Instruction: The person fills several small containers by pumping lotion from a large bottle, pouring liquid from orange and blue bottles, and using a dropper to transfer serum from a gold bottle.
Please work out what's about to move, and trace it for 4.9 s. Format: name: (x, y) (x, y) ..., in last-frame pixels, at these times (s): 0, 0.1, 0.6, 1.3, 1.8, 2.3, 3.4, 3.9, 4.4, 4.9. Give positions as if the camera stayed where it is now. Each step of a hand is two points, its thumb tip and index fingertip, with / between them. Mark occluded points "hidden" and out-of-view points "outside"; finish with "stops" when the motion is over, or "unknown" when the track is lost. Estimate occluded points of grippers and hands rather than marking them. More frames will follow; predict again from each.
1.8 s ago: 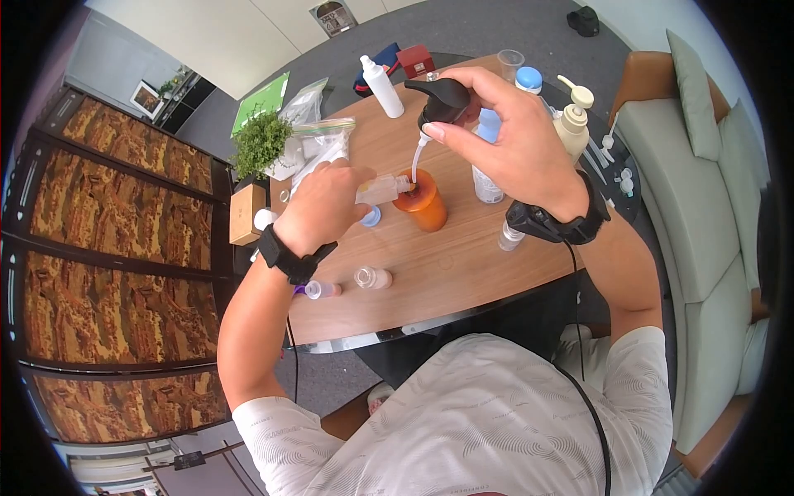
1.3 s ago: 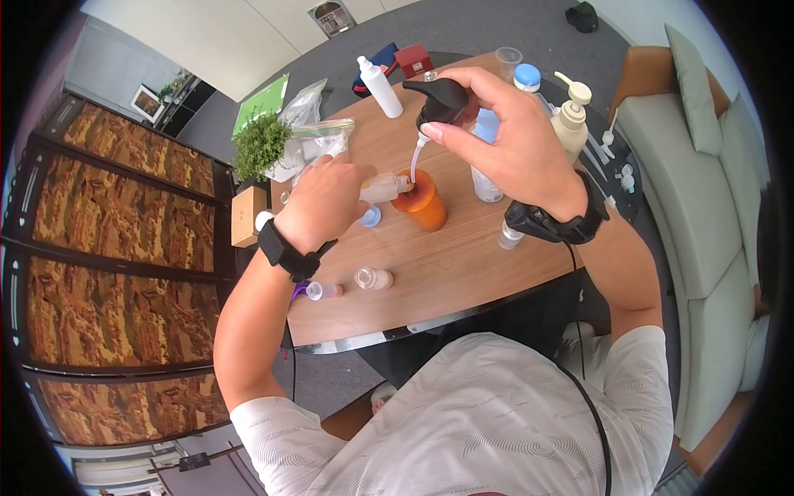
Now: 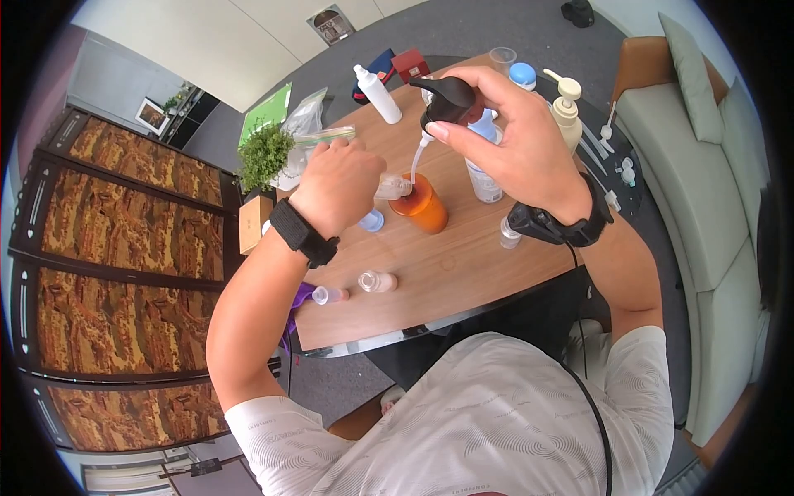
black pump head with dip tube: (447, 102) (448, 102) (451, 103) (453, 100) (450, 101) (421, 111) (398, 180) (394, 183) (384, 189) (387, 186)
small clear bottle: (388, 187) (388, 186) (396, 186) (394, 186) (379, 194) (360, 207) (432, 262) stops
left hand: (354, 202)/(374, 173) (354, 200)/(376, 172) (358, 191)/(380, 169) (356, 195)/(378, 171) (359, 213)/(367, 181) (368, 238)/(353, 200) (445, 279)/(425, 243) (373, 255)/(371, 240) (382, 219)/(370, 214) (413, 221)/(397, 188)
right hand: (439, 132)/(434, 85) (440, 133)/(436, 86) (440, 135)/(439, 87) (441, 127)/(446, 80) (439, 129)/(441, 82) (413, 137)/(412, 94) (402, 193)/(393, 168) (401, 197)/(385, 170) (395, 197)/(377, 173) (395, 193)/(383, 172)

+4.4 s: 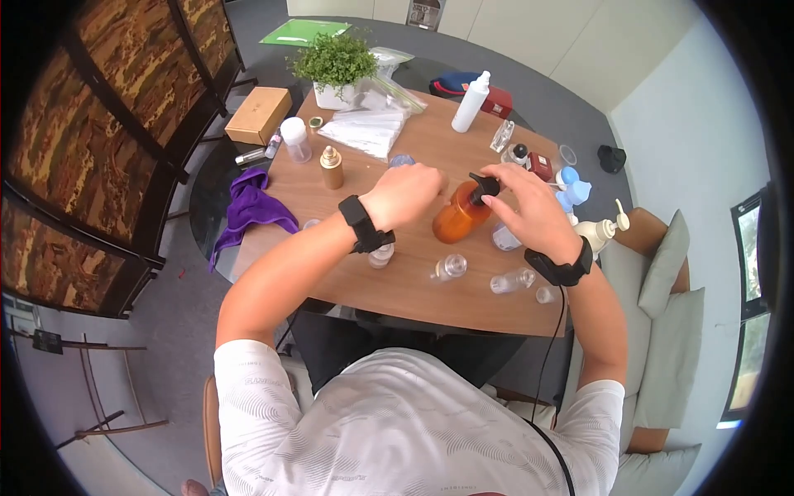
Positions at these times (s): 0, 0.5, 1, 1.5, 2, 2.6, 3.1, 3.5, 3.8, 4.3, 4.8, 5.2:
left hand: (444, 204)/(432, 192) (467, 225)/(465, 189) (467, 228)/(466, 190) (470, 229)/(469, 192) (470, 229)/(468, 191) (471, 229)/(472, 192) (471, 231)/(472, 192) (471, 233)/(472, 197) (472, 228)/(473, 190) stops
right hand: (491, 199)/(489, 171) (491, 197)/(491, 173) (487, 200)/(496, 178) (485, 203)/(486, 167) (481, 204)/(488, 170) (503, 199)/(490, 176) (493, 197)/(506, 177) (489, 188)/(508, 178) (493, 198)/(494, 178) (488, 195)/(492, 174) (483, 192)/(504, 184) (488, 188)/(498, 183)

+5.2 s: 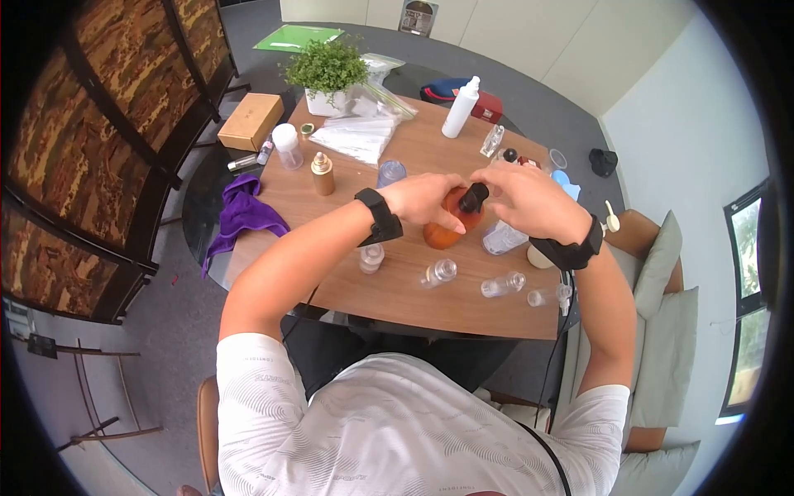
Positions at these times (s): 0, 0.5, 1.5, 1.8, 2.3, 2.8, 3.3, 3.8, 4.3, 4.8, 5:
small clear bottle: (371, 258) (371, 258) (371, 258) (371, 258) (371, 258) (371, 258) (371, 258) (366, 263) (315, 291) (329, 292) (333, 292)
translucent blue bottle: (391, 174) (391, 174) (391, 174) (391, 174) (391, 174) (379, 192) (382, 197) (383, 237) (370, 283) (371, 291) (370, 293)
left hand: (462, 233)/(462, 194) (461, 233)/(462, 193) (460, 233)/(463, 194) (460, 234)/(463, 194) (388, 152)/(387, 146) (324, 225)/(315, 238) (362, 282)/(345, 239) (377, 276)/(368, 253) (333, 310)/(323, 271) (328, 306)/(326, 272) (329, 306)/(330, 270)
right hand: (476, 192)/(486, 187) (473, 195)/(492, 188) (473, 208)/(467, 188) (470, 208)/(467, 184) (461, 189)/(463, 169) (384, 190)/(378, 153) (388, 178)/(385, 174) (389, 236)/(384, 216) (365, 302)/(368, 266) (367, 310)/(372, 272) (367, 308)/(373, 271)

